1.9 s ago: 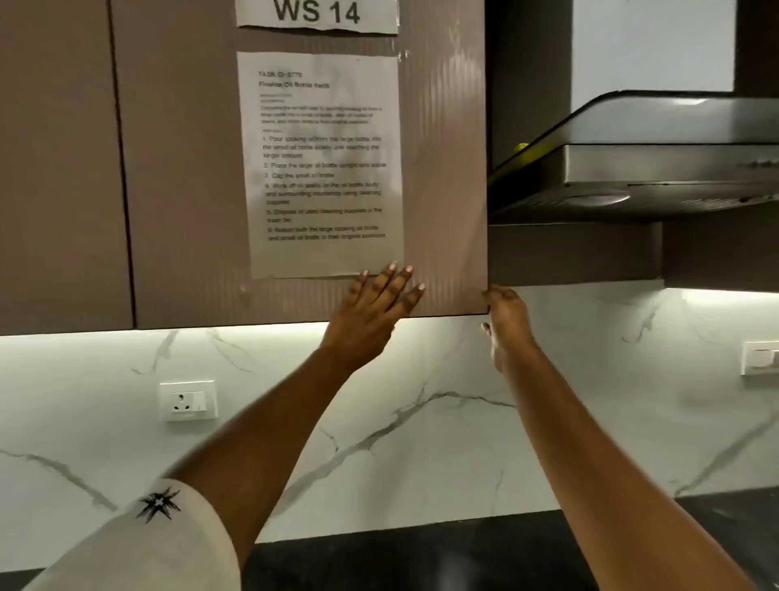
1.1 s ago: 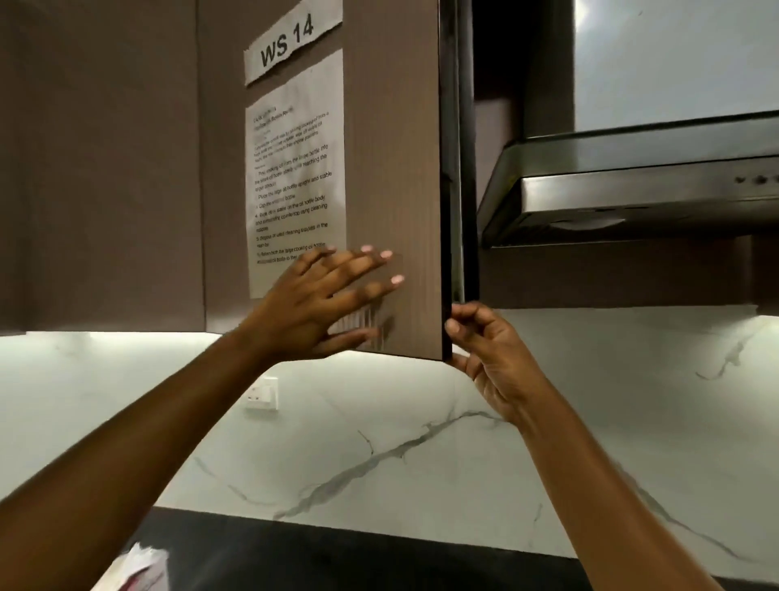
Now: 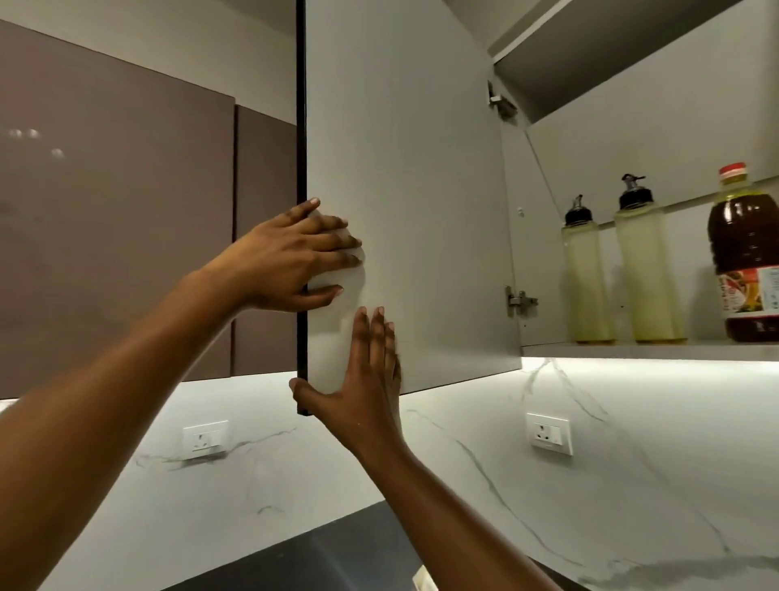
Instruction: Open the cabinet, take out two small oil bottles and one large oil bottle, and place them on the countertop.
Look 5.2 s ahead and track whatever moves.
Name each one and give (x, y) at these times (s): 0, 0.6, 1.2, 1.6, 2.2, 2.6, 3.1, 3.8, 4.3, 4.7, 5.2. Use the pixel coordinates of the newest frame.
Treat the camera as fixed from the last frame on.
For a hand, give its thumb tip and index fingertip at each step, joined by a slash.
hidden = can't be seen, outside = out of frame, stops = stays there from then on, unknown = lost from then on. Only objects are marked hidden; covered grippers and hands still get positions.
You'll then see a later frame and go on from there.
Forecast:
brown cabinet door with paper sheets: (408, 201) (393, 213) (467, 277) stops
small clear oil dispenser bottle: (587, 283) (587, 283) (587, 283) (587, 283) (574, 282) (561, 296) (574, 510) outside outside outside outside
black dispenser cap with spout: (578, 214) (578, 214) (578, 214) (578, 214) (565, 213) (535, 211) (549, 411) (572, 563) (568, 578) (553, 556) (553, 556)
left hand: (343, 285)/(348, 257) (311, 312)/(314, 271) (475, 294)/(472, 284) (571, 301)/(558, 292) (574, 303)/(573, 303) (563, 329)/(565, 318) (610, 581)/(581, 536) outside outside (509, 555)/(509, 538) (625, 311)/(621, 291)
right hand: (292, 379)/(367, 304) (289, 379)/(329, 328) (526, 334)/(530, 321) (596, 316)/(614, 292) (576, 328)/(594, 302) (574, 357)/(595, 316) outside/(612, 559) outside outside outside (663, 329)/(666, 314)

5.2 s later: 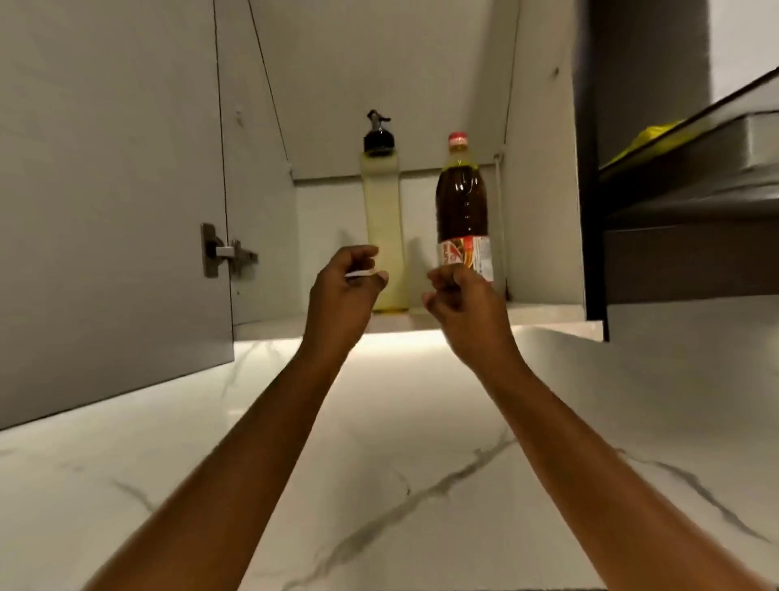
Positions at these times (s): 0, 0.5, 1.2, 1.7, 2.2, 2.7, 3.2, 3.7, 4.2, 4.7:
small clear oil dispenser bottle: (383, 229) (384, 233) (364, 217) (409, 462) outside outside outside stops
left hand: (385, 271)/(380, 245) (391, 263)/(378, 256) (379, 261)/(363, 244) outside/(405, 497) outside outside outside outside (467, 256)/(450, 222) (461, 208)/(435, 217)
right hand: (422, 294)/(424, 277) (384, 288)/(401, 265) (387, 297)/(394, 266) outside/(432, 526) outside outside outside outside (509, 269)/(512, 241) (460, 248)/(484, 230)

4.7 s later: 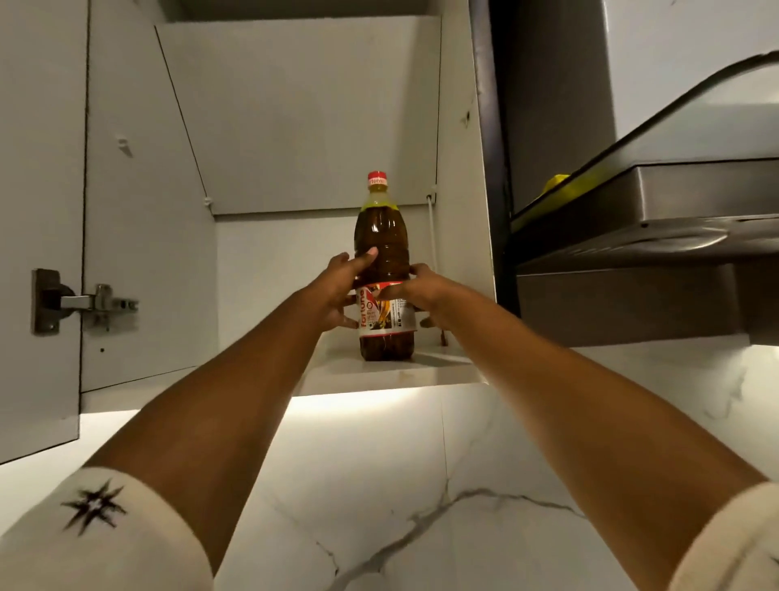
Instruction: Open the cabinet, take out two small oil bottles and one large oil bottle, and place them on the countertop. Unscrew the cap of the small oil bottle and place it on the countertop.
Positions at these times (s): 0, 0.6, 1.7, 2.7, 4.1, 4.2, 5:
brown cabinet door with paper sheets: (41, 225) (41, 225) hidden hidden outside outside (135, 16)
large dark oil bottle with red cap: (383, 271) (378, 263) outside outside hidden hidden outside
left hand: (376, 251)/(354, 259) (388, 243)/(380, 253) outside outside unknown
right hand: (375, 294)/(406, 273) (357, 286)/(387, 267) outside outside unknown

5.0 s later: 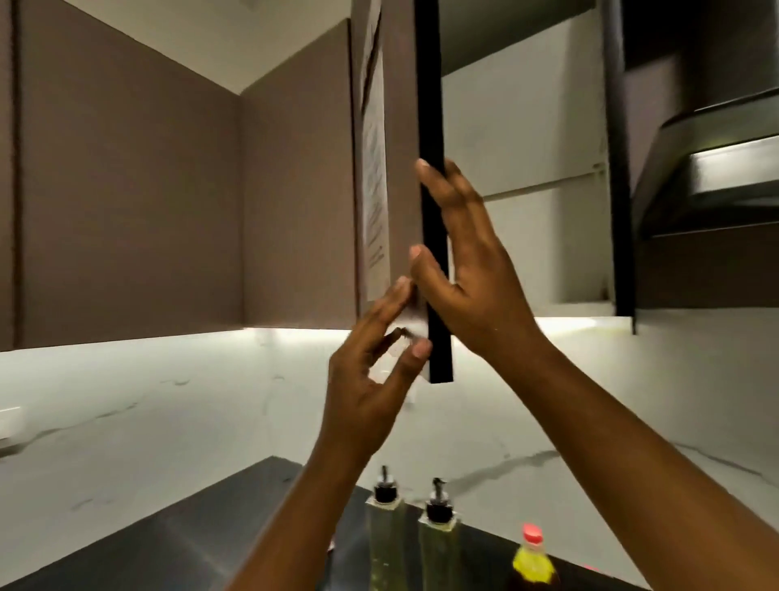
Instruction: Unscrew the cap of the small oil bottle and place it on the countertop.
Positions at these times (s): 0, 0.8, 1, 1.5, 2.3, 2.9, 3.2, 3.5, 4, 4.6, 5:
brown cabinet door with paper sheets: (399, 183) (472, 185) (469, 192) (460, 221) hidden hidden hidden hidden hidden hidden hidden
small clear oil dispenser bottle: (387, 546) (387, 546) (387, 546) (387, 546) (387, 546) (387, 546) (387, 546) (387, 546) (382, 561) outside outside
black dispenser cap with spout: (386, 490) (386, 490) (386, 490) (386, 490) (386, 490) (386, 490) (386, 490) (386, 490) (384, 486) (377, 512) (381, 506)
left hand: (429, 332)/(410, 281) (544, 355)/(540, 316) (538, 359)/(531, 322) (531, 364)/(526, 326) outside outside outside outside (383, 583)/(383, 549) outside outside
right hand: (407, 241)/(423, 158) (569, 305)/(580, 254) (564, 317)/(576, 264) (551, 323)/(572, 277) outside outside outside outside outside/(399, 564) (355, 533)/(394, 506) (350, 516)/(369, 501)

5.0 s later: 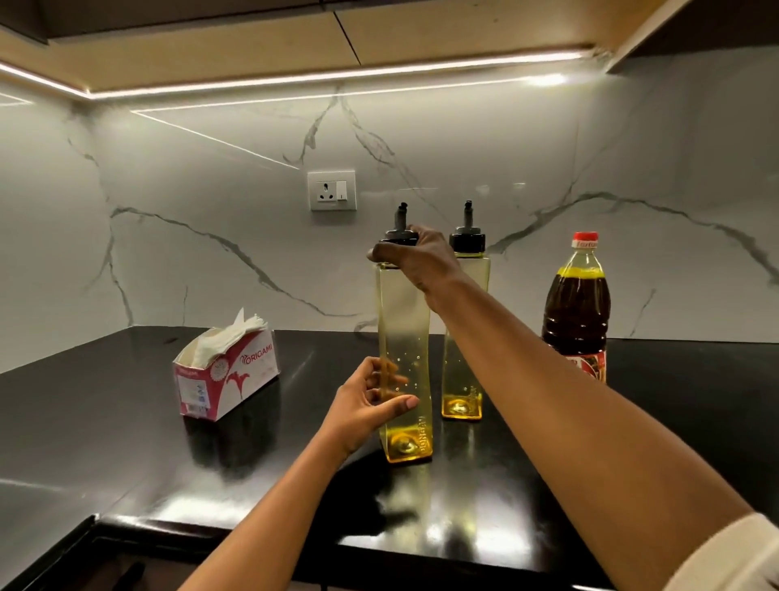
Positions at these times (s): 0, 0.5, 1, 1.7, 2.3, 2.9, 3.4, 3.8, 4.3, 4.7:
right hand: (365, 250)/(384, 236) (382, 240)/(393, 240) (396, 247)/(408, 213) (374, 246)/(422, 220) (370, 247)/(409, 222) (375, 250)/(402, 242) (376, 252)/(417, 221) (362, 251)/(415, 220) (371, 242)/(421, 221) (393, 248)/(401, 212)

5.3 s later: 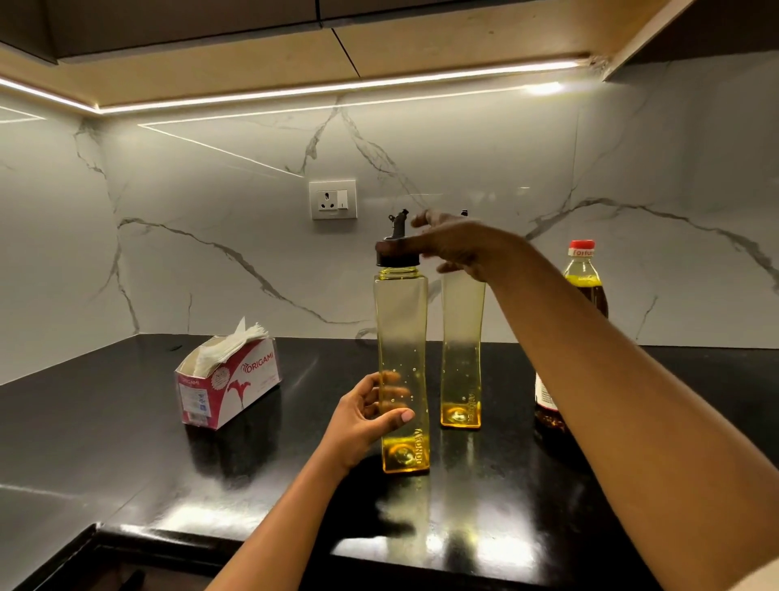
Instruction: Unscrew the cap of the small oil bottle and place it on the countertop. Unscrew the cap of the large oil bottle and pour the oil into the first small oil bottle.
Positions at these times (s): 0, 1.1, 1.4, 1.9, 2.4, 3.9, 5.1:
small clear oil dispenser bottle: (403, 372) (402, 370) (404, 371) (403, 370) (404, 371) (398, 348) (392, 336)
black dispenser cap with spout: (398, 249) (391, 247) (395, 247) (395, 246) (396, 243) (569, 454) (569, 451)
left hand: (415, 415)/(398, 382) (413, 415)/(398, 381) (414, 416)/(398, 381) (414, 416)/(399, 383) (413, 416)/(399, 383) (408, 395)/(401, 370) (411, 350)/(389, 320)
right hand: (378, 253)/(403, 231) (395, 265)/(384, 230) (415, 245)/(402, 222) (399, 264)/(394, 214) (389, 260)/(386, 240) (569, 477)/(548, 407) (545, 267)/(571, 247)

